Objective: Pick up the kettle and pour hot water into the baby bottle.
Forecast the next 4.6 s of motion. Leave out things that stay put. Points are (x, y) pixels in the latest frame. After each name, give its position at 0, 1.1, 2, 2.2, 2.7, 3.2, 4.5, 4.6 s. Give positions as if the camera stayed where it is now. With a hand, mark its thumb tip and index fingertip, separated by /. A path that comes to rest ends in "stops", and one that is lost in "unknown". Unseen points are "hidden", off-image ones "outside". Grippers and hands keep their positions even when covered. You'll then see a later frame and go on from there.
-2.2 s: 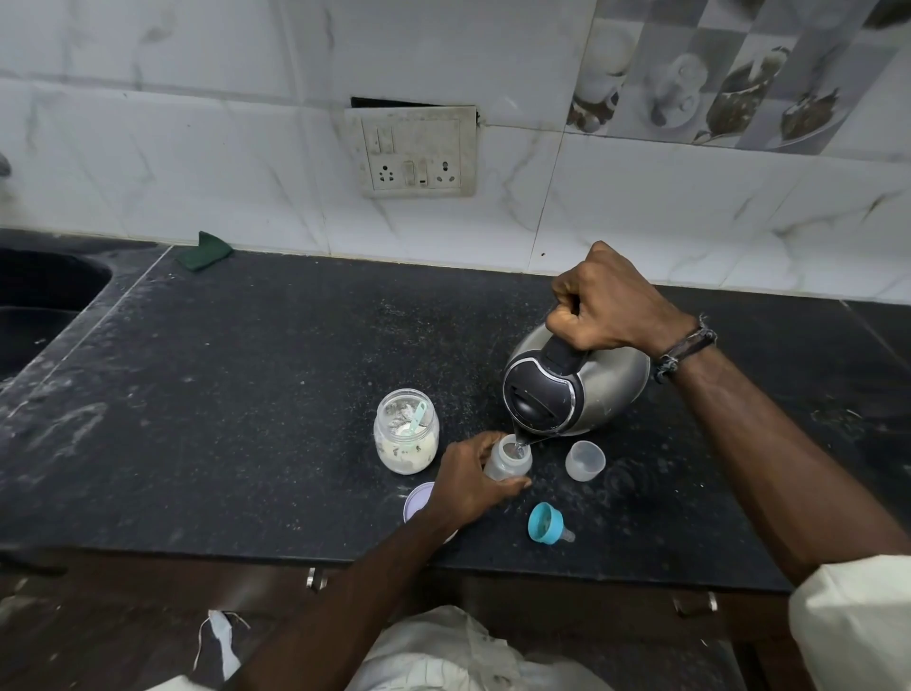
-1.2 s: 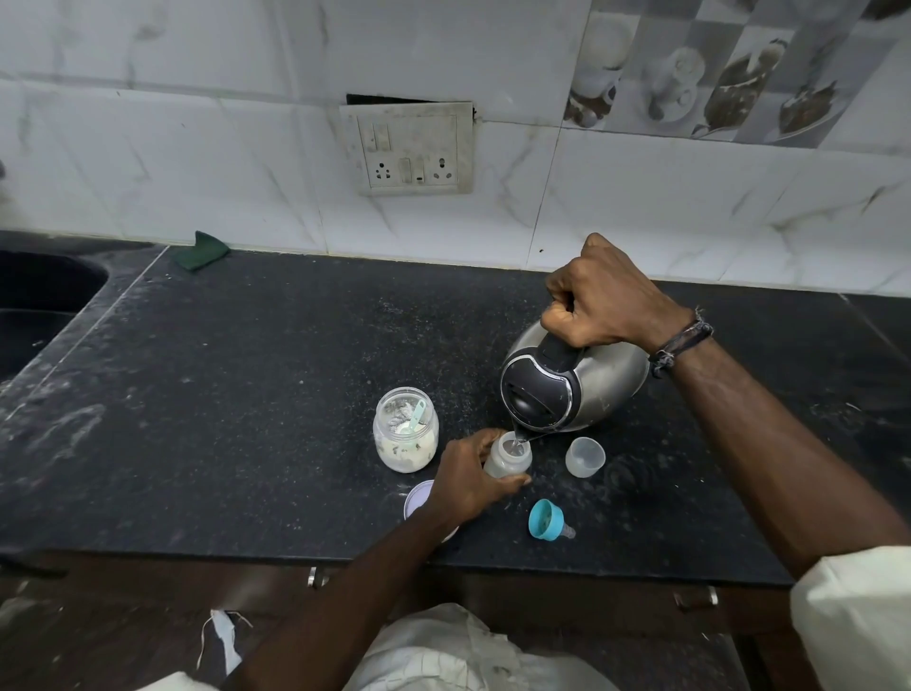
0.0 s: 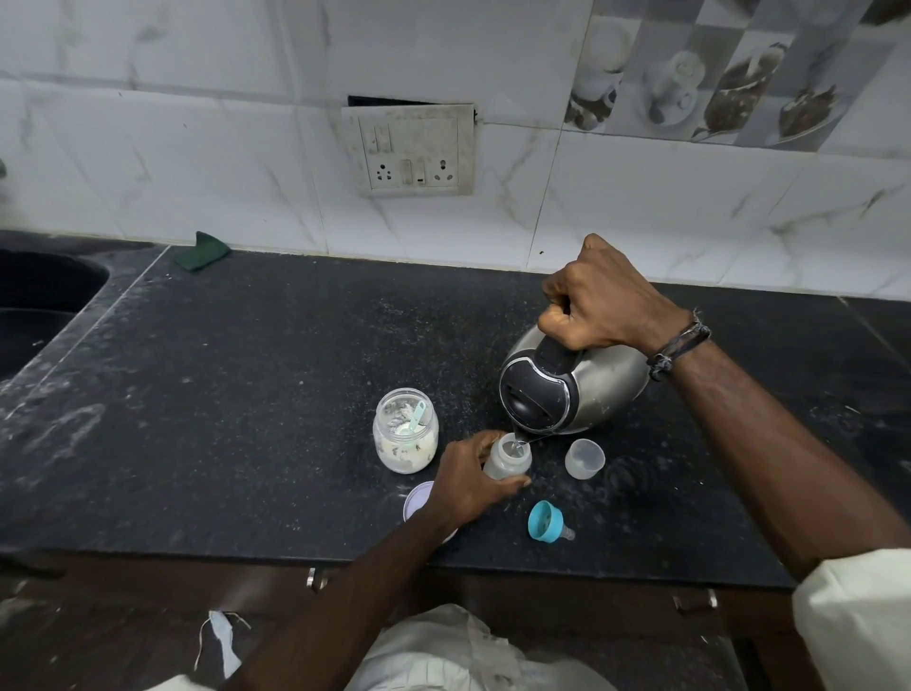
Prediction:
steel electric kettle: (572, 376) (572, 376) (571, 376) (572, 376) (577, 377) (574, 377) (483, 288) (481, 289)
right hand: (557, 308)/(583, 309) (556, 305)/(582, 308) (553, 307)/(577, 306) (552, 306)/(578, 306) (563, 305)/(590, 306) (581, 296)/(607, 301) (546, 235)/(545, 257) (547, 239)/(544, 260)

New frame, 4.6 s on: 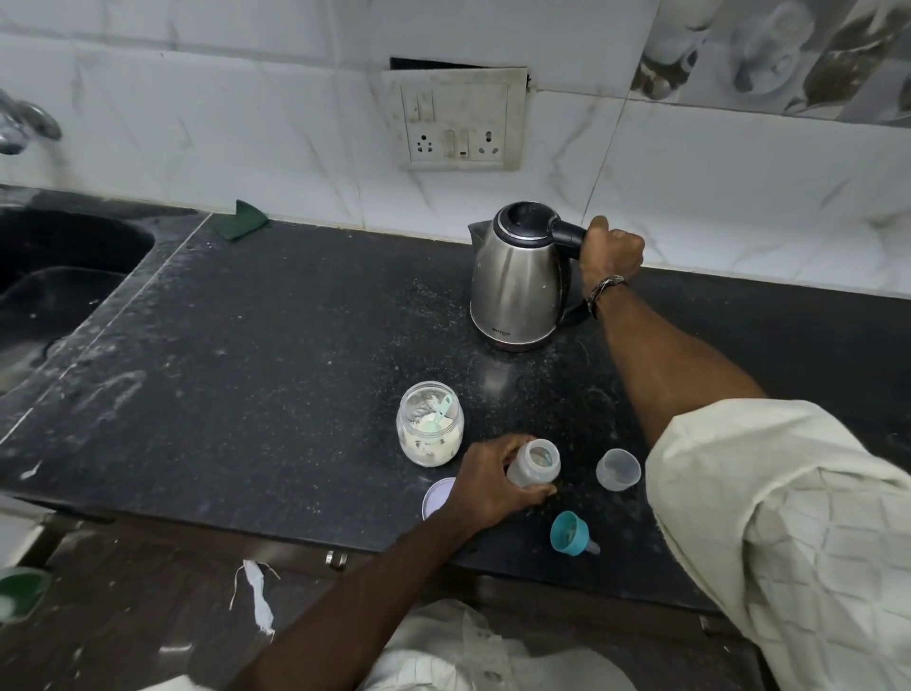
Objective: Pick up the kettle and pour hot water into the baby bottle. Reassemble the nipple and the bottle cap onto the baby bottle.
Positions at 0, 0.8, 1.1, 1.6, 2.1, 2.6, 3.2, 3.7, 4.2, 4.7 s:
blue ring with nipple: (572, 534) (572, 534) (572, 534) (570, 533) (559, 545) (567, 525) (554, 449) (536, 456) (532, 459) (538, 452)
right hand: (598, 226)/(593, 251) (644, 230)/(630, 237) (622, 315)/(617, 322) (575, 567)/(576, 517) (547, 562)/(558, 506) (551, 546)/(561, 498) (550, 471)/(542, 423) (540, 474)/(517, 443) (508, 430)/(562, 432) (528, 468)/(545, 430)

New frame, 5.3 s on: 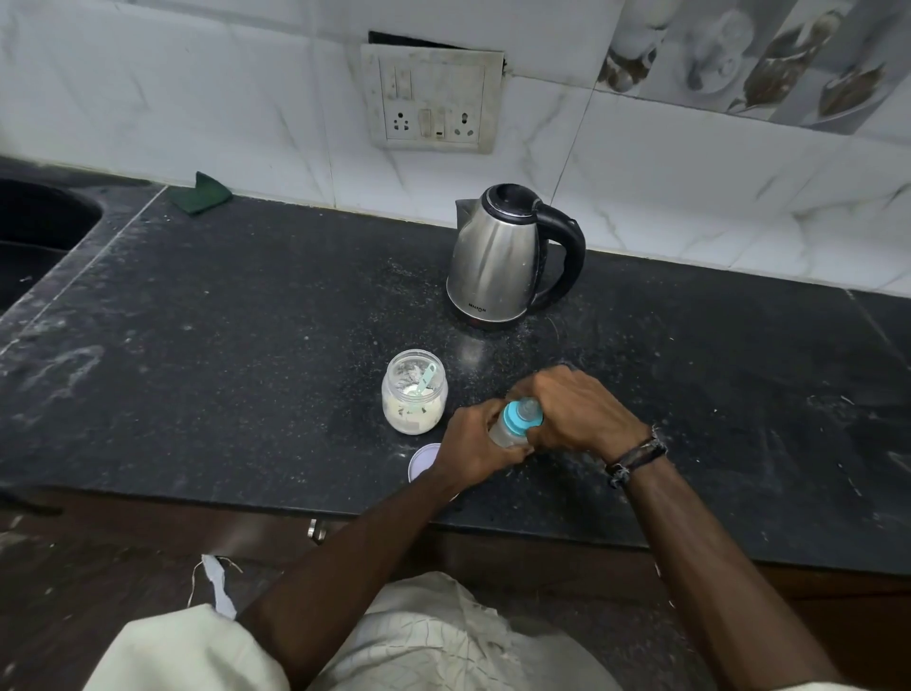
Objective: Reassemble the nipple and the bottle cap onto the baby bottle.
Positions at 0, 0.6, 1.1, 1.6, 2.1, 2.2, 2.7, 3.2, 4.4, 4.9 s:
clear plastic bottle cap: (600, 425) (600, 425) (600, 425) (600, 425) (600, 425) (600, 425) (600, 425) (582, 437) (527, 405) (526, 405)
right hand: (519, 438)/(508, 400) (513, 435)/(529, 399) (505, 427)/(532, 400) (503, 398)/(538, 393) (505, 428)/(518, 393) (506, 425)/(519, 397) (505, 410)/(541, 410) (548, 391)/(577, 386) (527, 431)/(514, 387) (525, 432)/(521, 395)

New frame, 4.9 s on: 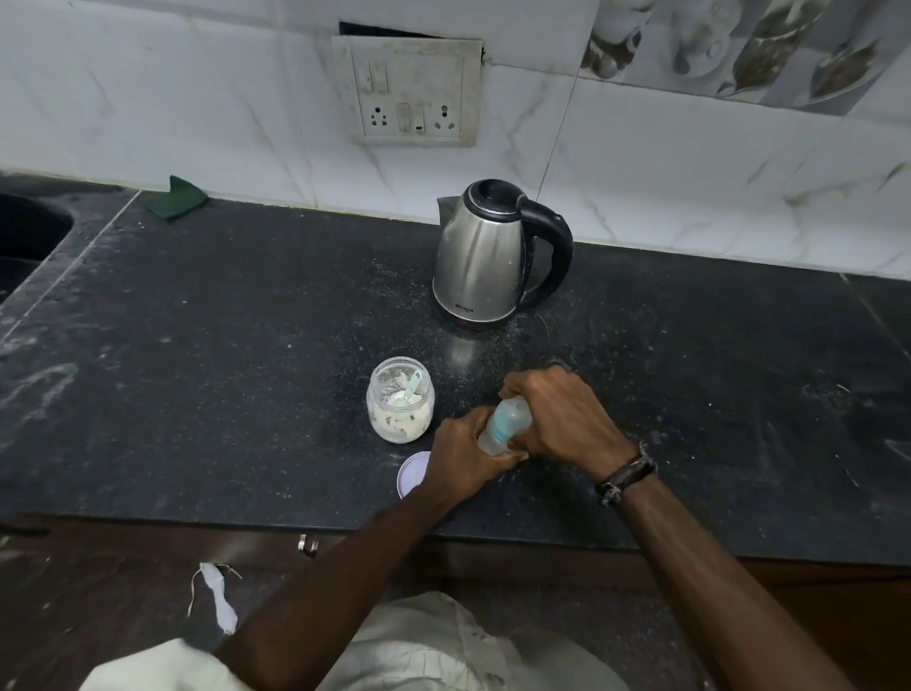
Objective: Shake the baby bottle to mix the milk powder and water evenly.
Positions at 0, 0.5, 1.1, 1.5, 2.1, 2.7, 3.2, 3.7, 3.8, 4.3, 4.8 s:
clear baby bottle: (494, 439) (496, 443) (503, 428) (518, 430) (513, 412) (530, 388) (540, 370) (543, 359) (515, 396) (514, 395) (518, 404)
blue ring with nipple: (505, 426) (509, 426) (536, 391) (531, 391) (535, 369) (569, 343) (585, 330) (593, 324) (539, 343) (539, 337) (544, 349)
clear plastic bottle cap: (512, 415) (515, 412) (551, 376) (538, 368) (546, 346) (584, 322) (604, 314) (612, 311) (550, 318) (552, 314) (555, 327)
left hand: (526, 451)/(500, 421) (503, 460)/(476, 389) (320, 399)/(327, 426) (329, 404)/(325, 434) (329, 407)/(325, 434) (327, 409)/(326, 422) (328, 410)/(327, 422) (332, 409)/(329, 430) stops
right hand: (514, 439)/(509, 401) (499, 464)/(519, 389) (505, 430)/(517, 410) (504, 421)/(521, 391) (507, 395)/(519, 373) (541, 359)/(541, 353) (555, 343)/(545, 345) (552, 343)/(549, 338) (524, 364)/(528, 349) (531, 356)/(527, 350) (533, 368)/(531, 357)

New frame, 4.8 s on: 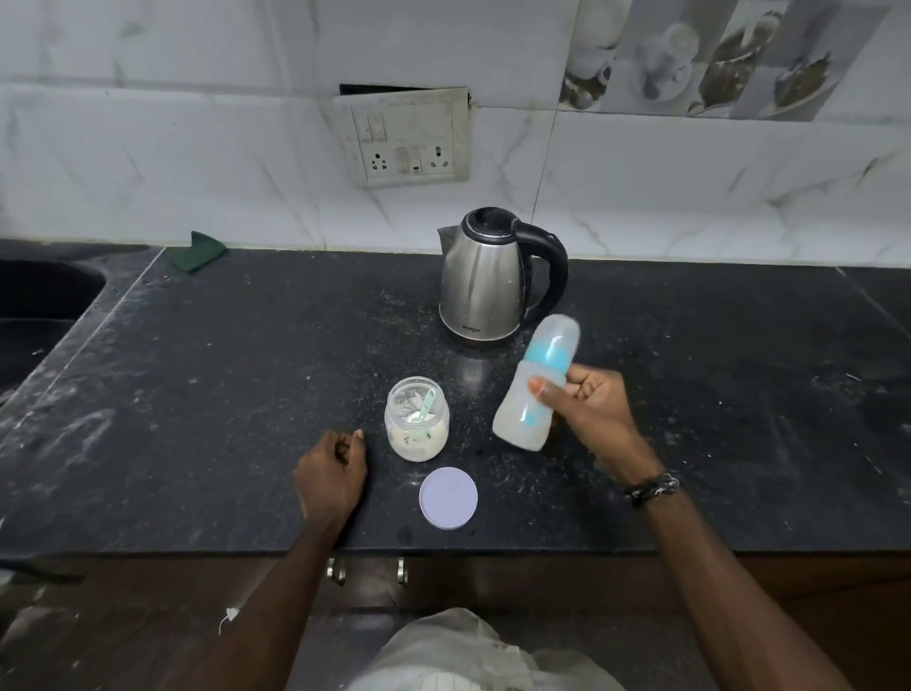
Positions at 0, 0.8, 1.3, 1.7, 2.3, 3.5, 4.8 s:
clear baby bottle: (528, 410) (532, 408) (529, 404) (550, 367) (539, 406) (536, 403) (523, 393)
blue ring with nipple: (548, 356) (551, 352) (549, 348) (592, 333) (562, 363) (548, 353) (557, 348)
clear plastic bottle cap: (557, 335) (558, 331) (558, 328) (609, 321) (574, 340) (553, 330) (572, 327)
right hand: (539, 375)/(537, 365) (543, 373)/(538, 365) (545, 367)/(539, 361) (566, 345)/(557, 351) (544, 376)/(552, 363) (530, 373)/(538, 356) (529, 380)/(538, 365)

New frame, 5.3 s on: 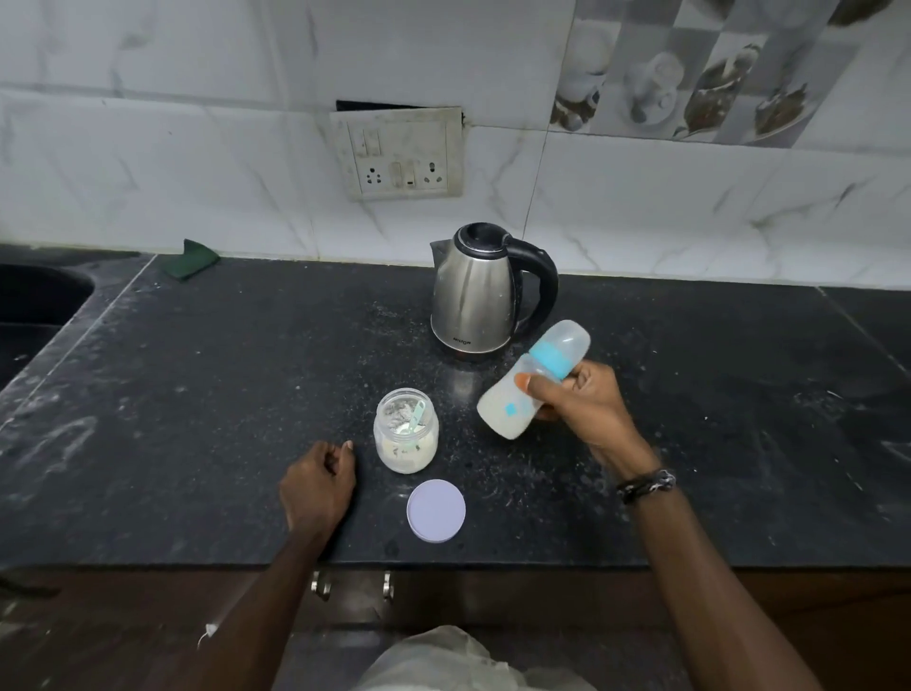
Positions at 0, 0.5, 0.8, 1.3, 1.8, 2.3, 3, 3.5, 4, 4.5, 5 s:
clear baby bottle: (514, 400) (515, 397) (531, 377) (540, 384) (542, 399) (541, 406) (535, 408) (529, 403) stops
blue ring with nipple: (551, 358) (553, 354) (577, 348) (585, 343) (575, 349) (572, 355) (564, 358) (563, 357) (560, 361) (562, 362) (561, 368)
clear plastic bottle cap: (568, 339) (570, 337) (595, 336) (600, 330) (589, 329) (584, 336) (576, 339) (577, 340) (574, 344) (576, 344) (580, 349)
right hand: (518, 395)/(529, 380) (519, 388)/(530, 372) (542, 362)/(538, 364) (556, 360)/(549, 356) (559, 364)/(551, 360) (557, 369)/(550, 366) (553, 367)/(549, 366) (547, 368)/(542, 371) (545, 373)/(539, 373) (536, 379)/(542, 371) (526, 392)/(540, 374)

